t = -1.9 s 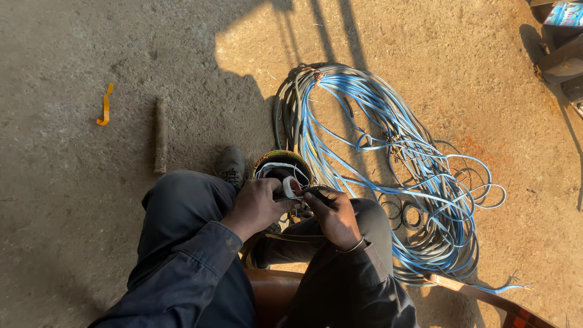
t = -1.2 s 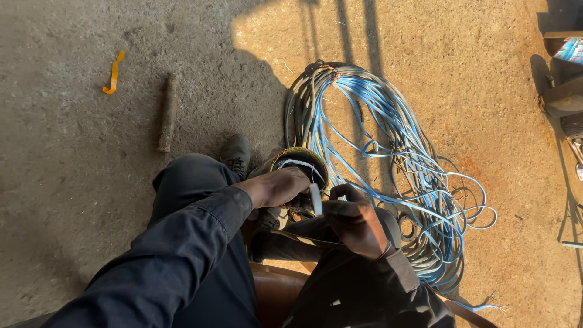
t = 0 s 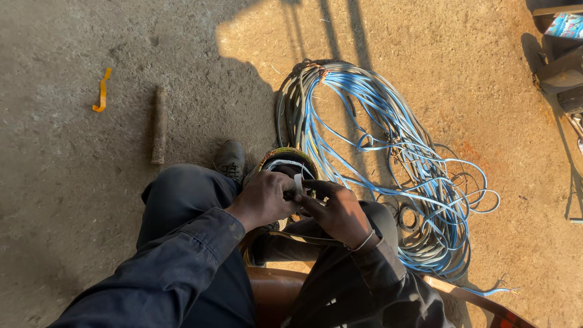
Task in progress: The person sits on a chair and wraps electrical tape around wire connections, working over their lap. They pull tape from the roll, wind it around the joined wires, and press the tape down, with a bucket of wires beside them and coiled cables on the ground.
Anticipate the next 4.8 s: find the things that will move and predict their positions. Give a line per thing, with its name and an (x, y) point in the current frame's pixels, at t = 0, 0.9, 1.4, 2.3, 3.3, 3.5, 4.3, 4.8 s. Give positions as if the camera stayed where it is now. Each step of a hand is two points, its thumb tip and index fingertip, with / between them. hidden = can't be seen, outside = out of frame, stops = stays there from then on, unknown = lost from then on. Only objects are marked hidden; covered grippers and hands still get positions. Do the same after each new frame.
white electrical tape roll: (299, 184) (311, 187) (296, 183) (308, 189) (304, 190) (298, 180) (312, 177) (305, 179)
spliced wires with taped joint: (297, 200) (315, 203) (291, 199) (311, 205) (304, 199) (295, 195) (314, 192) (301, 195)
right hand: (305, 201)/(306, 191) (314, 212)/(307, 203) (303, 206)/(304, 192) (311, 211)/(309, 202) (318, 207)/(313, 193) (304, 202)/(303, 188) (317, 208)/(309, 197) (314, 201)/(310, 192)

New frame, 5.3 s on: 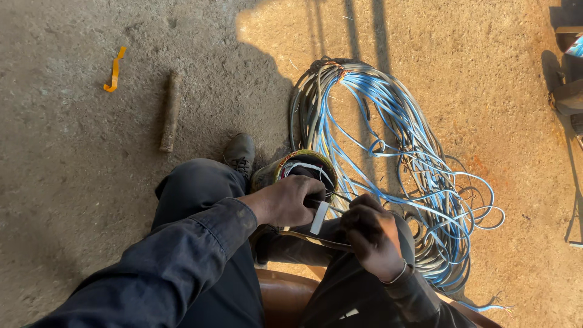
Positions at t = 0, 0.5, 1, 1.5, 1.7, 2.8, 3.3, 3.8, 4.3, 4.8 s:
white electrical tape roll: (320, 218) (322, 219) (325, 199) (327, 208) (320, 230) (329, 192) (327, 199) (321, 228) (316, 224) (328, 194)
spliced wires with taped joint: (323, 206) (328, 203) (321, 210) (321, 211) (329, 216) (320, 206) (323, 208) (326, 215) (326, 219) (317, 208)
left hand: (316, 215)/(313, 207) (322, 199)/(320, 211) (323, 218)/(315, 207) (319, 205)/(319, 202) (321, 217)/(315, 205) (324, 214)/(318, 206) (325, 219)/(318, 208) (318, 218)/(312, 214) (314, 205)/(317, 204) (318, 213)/(319, 208)
right hand: (347, 227)/(342, 222) (336, 211)/(334, 212) (336, 214)/(333, 215) (331, 226)/(327, 216) (344, 240)/(329, 229) (326, 216)/(326, 203) (340, 221)/(336, 214) (342, 249)/(331, 232) (334, 242)/(324, 224) (324, 220)/(322, 208)

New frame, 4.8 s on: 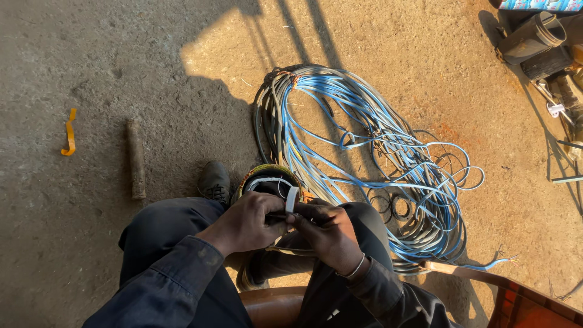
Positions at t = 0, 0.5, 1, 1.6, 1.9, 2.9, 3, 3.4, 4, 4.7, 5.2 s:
white electrical tape roll: (291, 200) (292, 211) (291, 242) (286, 233) (287, 214) (290, 249) (295, 240) (303, 211) (304, 216) (301, 217) (303, 206)
spliced wires with taped joint: (284, 216) (289, 224) (294, 224) (292, 230) (280, 225) (295, 231) (296, 226) (293, 228) (297, 227) (294, 231) (292, 222)
left hand: (287, 221)/(288, 215) (296, 233)/(290, 221) (287, 215)/(284, 219) (278, 209)/(285, 215) (290, 235)/(284, 224) (291, 220)/(287, 227) (295, 234)/(287, 232) (294, 216)/(292, 222) (296, 214)/(297, 215) (294, 214)/(292, 212) (297, 230)/(296, 219)
right hand: (291, 227)/(288, 215) (305, 237)/(301, 223) (311, 257)/(295, 242) (306, 248)/(294, 237) (298, 234)/(294, 221) (310, 260)/(298, 247) (316, 257)/(305, 249) (309, 236)/(301, 219) (311, 240)/(304, 223) (309, 241)/(299, 227) (303, 232)/(298, 215)

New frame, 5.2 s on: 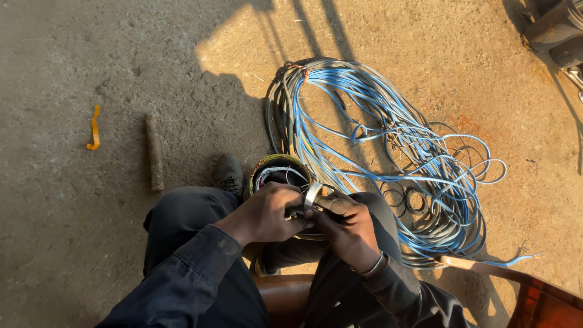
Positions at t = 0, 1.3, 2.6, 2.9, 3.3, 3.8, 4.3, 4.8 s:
white electrical tape roll: (312, 195) (312, 203) (311, 196) (316, 215) (313, 201) (306, 237) (325, 210) (317, 209)
spliced wires with taped joint: (301, 210) (303, 219) (303, 211) (303, 214) (304, 216) (305, 221) (309, 226) (304, 227)
left hand: (306, 218)/(305, 208) (308, 227)/(304, 219) (315, 220)/(311, 206) (305, 210)/(301, 215) (315, 226)/(311, 213) (304, 229)/(301, 222) (302, 221)/(307, 212) (311, 233)/(309, 220)
right hand: (312, 220)/(306, 204) (314, 226)/(312, 210) (324, 223)/(319, 209) (324, 237)/(316, 222) (326, 229)/(320, 210) (332, 255)/(317, 246) (324, 240)/(319, 226) (316, 233)/(318, 213)

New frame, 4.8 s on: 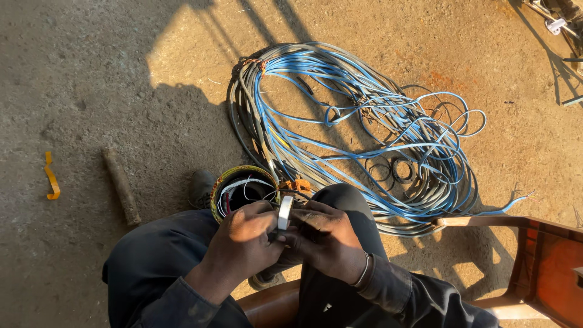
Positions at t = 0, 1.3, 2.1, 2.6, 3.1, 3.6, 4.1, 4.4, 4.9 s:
white electrical tape roll: (285, 213) (277, 209) (294, 197) (292, 223) (283, 208) (283, 210) (280, 233) (275, 212) (267, 201)
spliced wires with taped joint: (276, 235) (273, 226) (286, 218) (265, 231) (273, 225) (284, 236) (268, 224) stops
left hand: (285, 239)/(281, 225) (283, 229)/(268, 228) (284, 238)/(274, 234) (264, 199)/(286, 204) (288, 227)/(270, 192) (292, 227)/(289, 209) (292, 256)/(283, 214) (283, 227)/(269, 206) (279, 211)/(279, 208)
right hand: (288, 240)/(287, 219) (295, 240)/(293, 225) (305, 220)/(304, 211) (303, 230)/(298, 218) (301, 231)/(294, 222) (298, 233)/(294, 221) (294, 229)/(289, 215) (289, 232)/(286, 221) (288, 227)/(286, 216)

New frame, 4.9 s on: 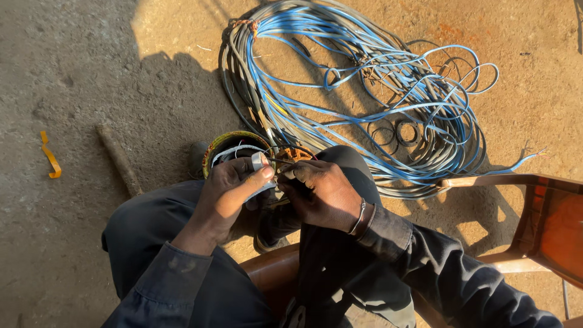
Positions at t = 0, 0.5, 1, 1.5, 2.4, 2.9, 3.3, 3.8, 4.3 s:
white electrical tape roll: (260, 164) (267, 181) (257, 169) (266, 175) (264, 176) (261, 168) (269, 186) (270, 160) hidden
spliced wires with taped joint: (264, 189) (263, 193) (271, 188) (262, 193) (262, 195) (273, 189) (266, 193) (272, 188) (277, 187)
left hand: (272, 174)/(273, 172) (277, 196)/(266, 179) (274, 187)/(271, 171) (272, 188)/(257, 158) (271, 187)/(257, 162) (272, 184)/(271, 164) (281, 200)/(265, 166) (276, 179)/(277, 164) (285, 206)/(275, 191)

